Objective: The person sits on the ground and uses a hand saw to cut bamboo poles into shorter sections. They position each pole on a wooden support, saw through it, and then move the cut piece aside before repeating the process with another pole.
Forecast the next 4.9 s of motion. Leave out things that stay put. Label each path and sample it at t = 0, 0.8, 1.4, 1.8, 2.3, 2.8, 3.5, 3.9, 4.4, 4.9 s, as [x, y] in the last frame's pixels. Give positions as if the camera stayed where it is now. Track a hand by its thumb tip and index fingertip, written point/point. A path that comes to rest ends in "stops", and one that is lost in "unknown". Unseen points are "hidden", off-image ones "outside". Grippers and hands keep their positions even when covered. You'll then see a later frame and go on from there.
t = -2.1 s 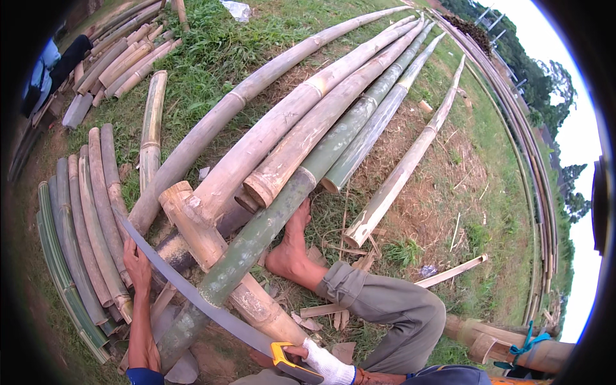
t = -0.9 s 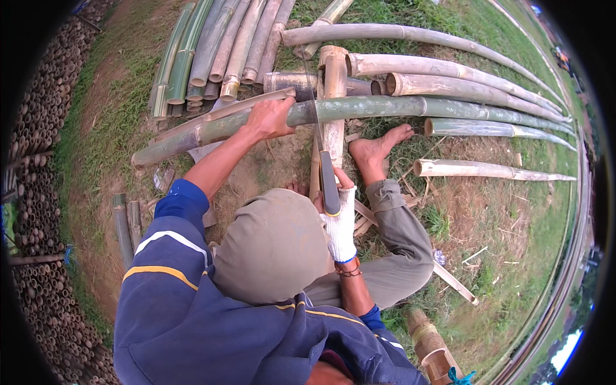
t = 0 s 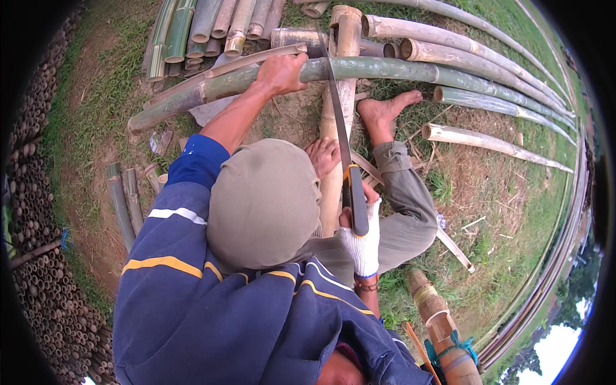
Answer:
hand saw with yellow and black handle: [345, 149] [347, 148] [342, 114] [349, 173] [343, 156] [338, 124] [345, 171] [334, 93] [341, 76] [339, 88]
long green bamboo pole: [404, 70] [410, 81] [408, 79] [408, 75] [407, 72] [410, 70] [410, 75] [411, 68] [418, 79] [418, 76]
left hand: [303, 83]/[298, 60] [309, 88]/[307, 64] [306, 89]/[305, 62] [305, 87]/[303, 63] [304, 87]/[301, 63] [298, 82]/[301, 57] [299, 89]/[303, 68] [299, 86]/[301, 68] [307, 87]/[308, 74] [306, 87]/[308, 77]
right hand: [345, 211]/[360, 181] [344, 199]/[361, 172] [342, 173]/[356, 145] [348, 240]/[361, 215] [343, 222]/[358, 194] [334, 185]/[348, 154] [341, 236]/[357, 214] [336, 156]/[347, 125] [336, 131]/[349, 105] [342, 140]/[353, 118]

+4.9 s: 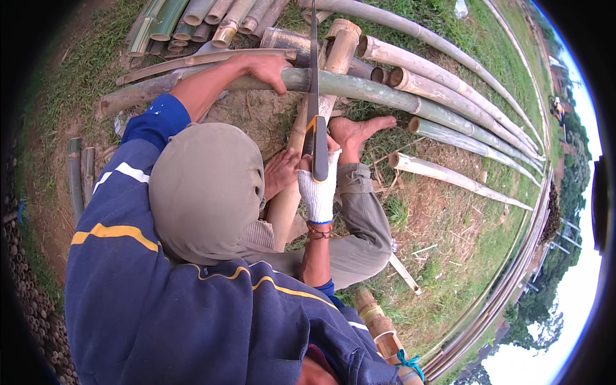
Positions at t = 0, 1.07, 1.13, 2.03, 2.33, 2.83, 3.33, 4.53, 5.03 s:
hand saw with yellow and black handle: [314, 101] [308, 200] [307, 199] [310, 105] [310, 182] [313, 192] [301, 155] [303, 171] [302, 134]
long green bamboo pole: [390, 96] [384, 98] [381, 97] [392, 98] [385, 94] [391, 98] [375, 82] [375, 83] [381, 86]
left hand: [279, 93]/[283, 82] [273, 96]/[277, 72] [273, 97]/[278, 72] [277, 91]/[279, 67] [275, 94]/[278, 71] [282, 94]/[285, 72] [270, 89]/[273, 65] [283, 96]/[287, 72] [270, 92]/[273, 68]
right hand: [306, 154]/[322, 134] [299, 253]/[312, 233] [299, 257]/[311, 236] [297, 168]/[315, 141] [301, 238]/[319, 218] [302, 246]/[318, 226] [294, 216]/[311, 195] [299, 231]/[316, 210] [294, 193]/[311, 168]

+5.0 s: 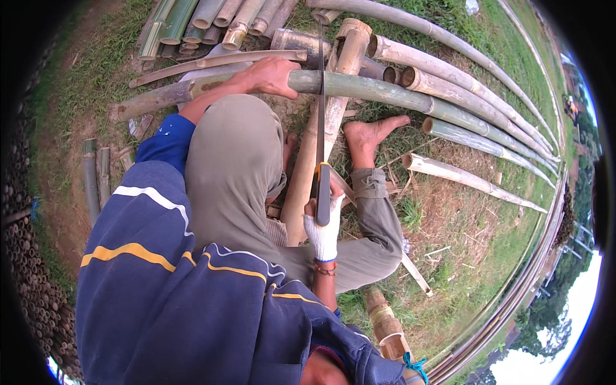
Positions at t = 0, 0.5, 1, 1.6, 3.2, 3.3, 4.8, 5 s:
hand saw with yellow and black handle: [321, 140] [330, 103] [329, 97] [330, 112] [317, 154] [318, 152] [328, 139] [328, 142]
long green bamboo pole: [401, 97] [410, 106] [413, 105] [437, 119] stops
short grey-green bamboo section: hidden hidden hidden [224, 89] [195, 98] [188, 102] hidden hidden
left hand: [292, 96]/[296, 71] [299, 98]/[303, 74] [298, 95]/[304, 70] [308, 94]/[314, 71] [303, 79]/[309, 31] [304, 83]/[308, 31] unknown
right hand: [310, 197]/[328, 174] [317, 157]/[333, 133] [318, 155]/[334, 131] [313, 166]/[332, 140] [306, 218]/[319, 197] [307, 219]/[319, 197] [314, 206]/[330, 190] [316, 206]/[329, 192]

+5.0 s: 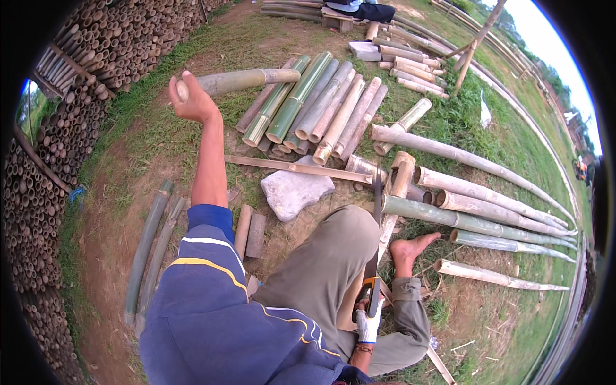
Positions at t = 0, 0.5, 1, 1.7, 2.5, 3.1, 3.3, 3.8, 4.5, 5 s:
hand saw with yellow and black handle: [374, 250] [382, 224] [383, 279] [483, 339] [454, 340] [453, 344] [453, 346] [452, 340] [455, 331] [454, 330]
long green bamboo pole: [455, 219] [455, 219] [455, 219] [463, 217] [477, 225] [479, 229] [470, 228] [453, 223] [425, 214] [410, 207]
short grey-green bamboo section: [241, 79] [279, 109] [267, 117] stops
left hand: [187, 72]/[175, 77] [241, 148]/[234, 157] [271, 157]/[257, 152] [393, 216]/[396, 189] [387, 217]/[391, 195] [318, 211]/[324, 193] [310, 204]/[311, 184] [347, 199]/[346, 171] [344, 209]/[355, 194] [260, 192]/[270, 171]
right hand: [360, 303]/[372, 292] [360, 312]/[375, 301] [369, 305]/[382, 296] [458, 361]/[476, 358] [423, 351]/[432, 353] [418, 340]/[427, 344] [418, 342]/[425, 346] [420, 345]/[429, 349] [425, 343]/[434, 346] [427, 345]/[433, 350]

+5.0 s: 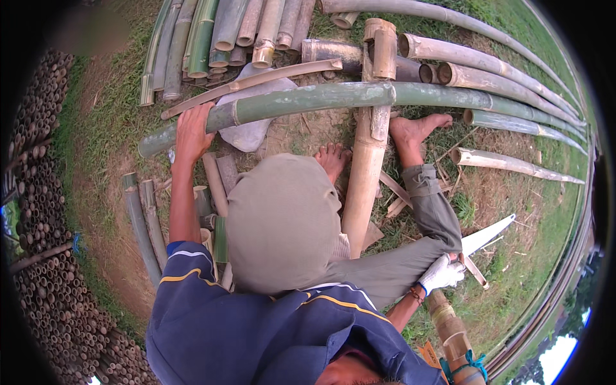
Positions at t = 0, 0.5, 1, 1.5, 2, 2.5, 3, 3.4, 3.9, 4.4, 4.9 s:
hand saw with yellow and black handle: [481, 238] [480, 245] [477, 248] [478, 248] [479, 245] [480, 244] [474, 248] [469, 242] [466, 246] [495, 266] [395, 131]
long green bamboo pole: [409, 93] [402, 96] [402, 96] [402, 96] [402, 96] [402, 96] [427, 100] [425, 92] [431, 97] [425, 96] [425, 97]
thin tan bamboo measuring strip: [250, 82] [256, 78] [249, 63] [232, 90] [238, 96] [241, 98] [245, 92] [238, 94] [244, 92] stops
left hand: [213, 130]/[212, 103] [267, 84]/[265, 69] [254, 68]/[262, 49] [269, 87]/[264, 63] [267, 100]/[262, 75] [282, 95]/[273, 76] [322, 85]/[324, 70] [322, 107]/[330, 68] [326, 105]/[336, 71] [325, 106]/[334, 71] [330, 107]/[337, 73]
right hand: [454, 256]/[460, 259] [458, 258]/[464, 261] [459, 252]/[462, 259] [457, 256]/[463, 259] [456, 256]/[461, 259] [454, 258]/[460, 258] [426, 273]/[429, 270] [425, 264]/[429, 266] [426, 262]/[431, 265] [467, 286]/[477, 287] [388, 198]/[403, 184]

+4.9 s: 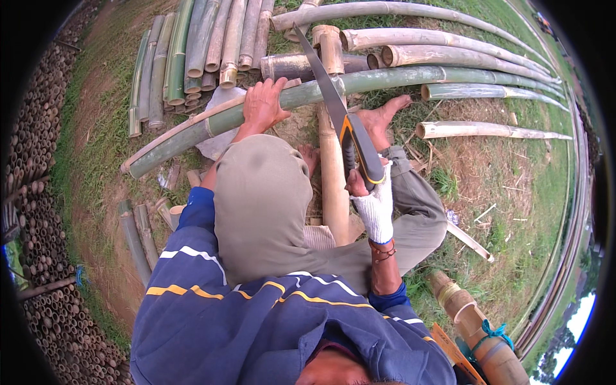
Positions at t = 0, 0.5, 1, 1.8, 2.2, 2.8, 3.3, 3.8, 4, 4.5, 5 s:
hand saw with yellow and black handle: [337, 111] [317, 113] [308, 84] [310, 110] [315, 78] [315, 79] [314, 129] [326, 193] [316, 110] [326, 151] [342, 186]
long green bamboo pole: [371, 80] [365, 80] [369, 80] [365, 78] [377, 80] [382, 80] [373, 75] [375, 77] [387, 80] [369, 77] [367, 81]
left hand: [287, 112]/[285, 80] [285, 113]/[283, 81] [289, 110]/[287, 77] [285, 112]/[278, 91] [291, 111]/[286, 85] [294, 109]/[291, 82] [281, 112]/[277, 87] [279, 112]/[276, 88] [287, 110]/[287, 84] [283, 111]/[277, 85] [290, 119]/[284, 95]
right hand: [347, 173]/[359, 157] [327, 175]/[334, 148] [314, 141]/[320, 114] [322, 176]/[331, 150] [315, 131]/[326, 110] [318, 132]/[329, 107] [317, 179]/[329, 150] [333, 258]/[343, 226] [318, 163]/[327, 136] [335, 218]/[345, 189] [347, 262]/[361, 239]

